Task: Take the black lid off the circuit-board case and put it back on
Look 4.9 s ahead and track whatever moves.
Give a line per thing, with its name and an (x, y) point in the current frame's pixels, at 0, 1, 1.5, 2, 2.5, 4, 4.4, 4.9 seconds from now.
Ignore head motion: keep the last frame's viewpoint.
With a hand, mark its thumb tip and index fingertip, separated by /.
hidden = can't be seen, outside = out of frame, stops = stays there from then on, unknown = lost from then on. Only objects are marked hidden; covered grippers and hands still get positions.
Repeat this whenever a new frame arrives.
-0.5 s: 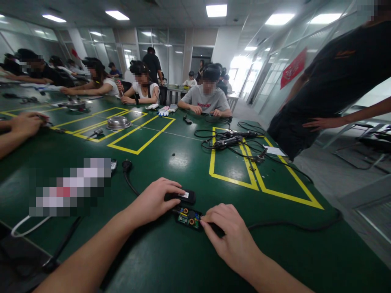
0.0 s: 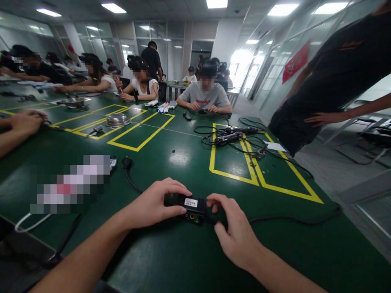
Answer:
black lid with white label: (193, 204) (191, 211) (192, 211) (188, 194) (189, 194) (188, 190) (191, 211) (191, 212)
left hand: (186, 211)/(192, 198) (183, 222)/(190, 208) (183, 221)/(190, 206) (180, 197)/(184, 193) (175, 210)/(174, 211) (180, 198)/(188, 188) (182, 219)/(192, 208) (182, 220)/(189, 211)
right hand: (220, 224)/(206, 204) (201, 223)/(197, 210) (202, 224)/(198, 208) (203, 218)/(200, 219) (202, 217)/(199, 219) (216, 223)/(205, 201) (204, 226)/(198, 208) (199, 223)/(196, 210)

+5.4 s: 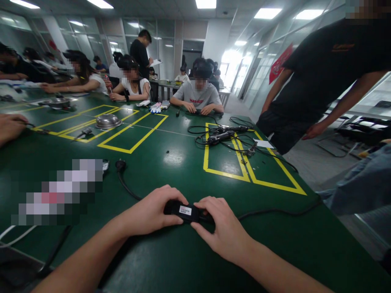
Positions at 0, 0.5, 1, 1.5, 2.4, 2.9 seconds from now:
black lid with white label: (187, 212) (182, 192) (182, 192) (182, 192) (184, 191) (187, 211)
left hand: (181, 221)/(186, 209) (174, 197)/(178, 194) (175, 214)/(172, 216) (174, 210)/(170, 214) (176, 199)/(183, 187) (176, 220)/(188, 207)
right hand: (196, 222)/(193, 211) (200, 217)/(197, 219) (198, 216)/(198, 220) (201, 214)/(198, 219) (208, 216)/(203, 210) (199, 223)/(193, 208)

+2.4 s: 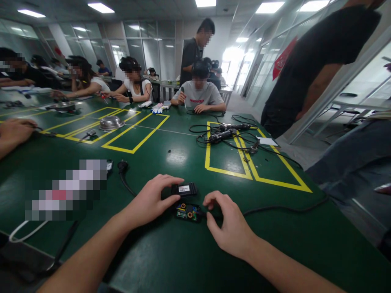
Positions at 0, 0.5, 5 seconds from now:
black lid with white label: (186, 190) (189, 209) (189, 210)
left hand: (177, 197)/(184, 185) (178, 218)/(190, 205) (180, 219)/(189, 207)
right hand: (210, 214)/(204, 208) (201, 221)/(195, 206) unknown

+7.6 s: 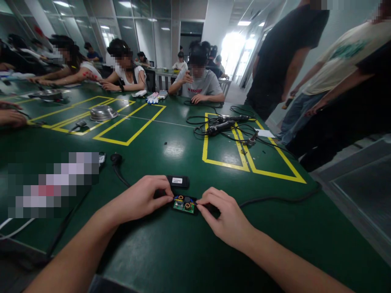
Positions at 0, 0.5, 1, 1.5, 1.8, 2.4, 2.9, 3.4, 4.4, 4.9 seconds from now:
black lid with white label: (178, 181) (178, 181) (180, 182) (187, 204) (186, 203) (181, 182) stops
left hand: (172, 197)/(169, 204) (172, 200)/(169, 206) (173, 187)/(179, 182) (177, 210)/(187, 197) (177, 212)/(187, 199) (173, 187)/(175, 184) (173, 205)/(170, 207) (172, 200)/(171, 206) (170, 199)/(173, 204) (175, 188)/(181, 176)
right hand: (201, 204)/(198, 210) (202, 207)/(199, 214) (204, 206)/(199, 210) (205, 216)/(198, 197) (198, 215)/(194, 203) (199, 212)/(196, 203) (199, 211)/(195, 212) (200, 207)/(202, 216) (204, 206)/(202, 213) (209, 212)/(205, 206)

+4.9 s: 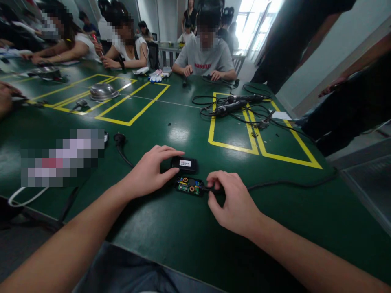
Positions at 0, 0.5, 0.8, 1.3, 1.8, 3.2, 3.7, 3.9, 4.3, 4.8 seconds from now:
black lid with white label: (186, 164) (191, 184) (190, 184) (191, 185) (184, 162) (185, 166) (189, 175) (190, 184) stops
left hand: (178, 169)/(184, 157) (181, 191)/(192, 179) (182, 191)/(192, 179) (182, 191)/(191, 180) (177, 169)/(176, 162) (178, 169)/(177, 167) (183, 179)/(186, 169) (184, 190)/(188, 179) stops
right hand: (212, 193)/(207, 187) (206, 196)/(201, 177) (201, 194)/(199, 183) (200, 194)/(199, 184) (204, 192)/(206, 186) (205, 186)/(203, 193) (204, 190)/(203, 169) (199, 194)/(198, 182) stops

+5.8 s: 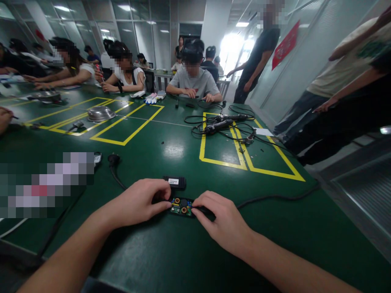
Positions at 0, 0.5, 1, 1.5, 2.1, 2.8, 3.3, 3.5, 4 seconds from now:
black lid with white label: (175, 182) (175, 182) (175, 183) (179, 195) (182, 204) (182, 205) (183, 203) (183, 201) (184, 205)
left hand: (170, 205)/(163, 206) (171, 199)/(167, 206) (172, 193)/(178, 187) (177, 203)/(183, 187) (179, 215)/(191, 199) (179, 214)/(189, 200) (180, 212)/(190, 199) (181, 211)/(190, 197) (182, 214)/(191, 202)
right hand: (195, 208)/(191, 211) (197, 206)/(194, 210) (197, 206)/(196, 213) (198, 209)/(196, 190) (194, 214)/(191, 205) (193, 219)/(190, 204) (193, 219)/(189, 200) (191, 218)/(188, 200) (191, 216)/(191, 204)

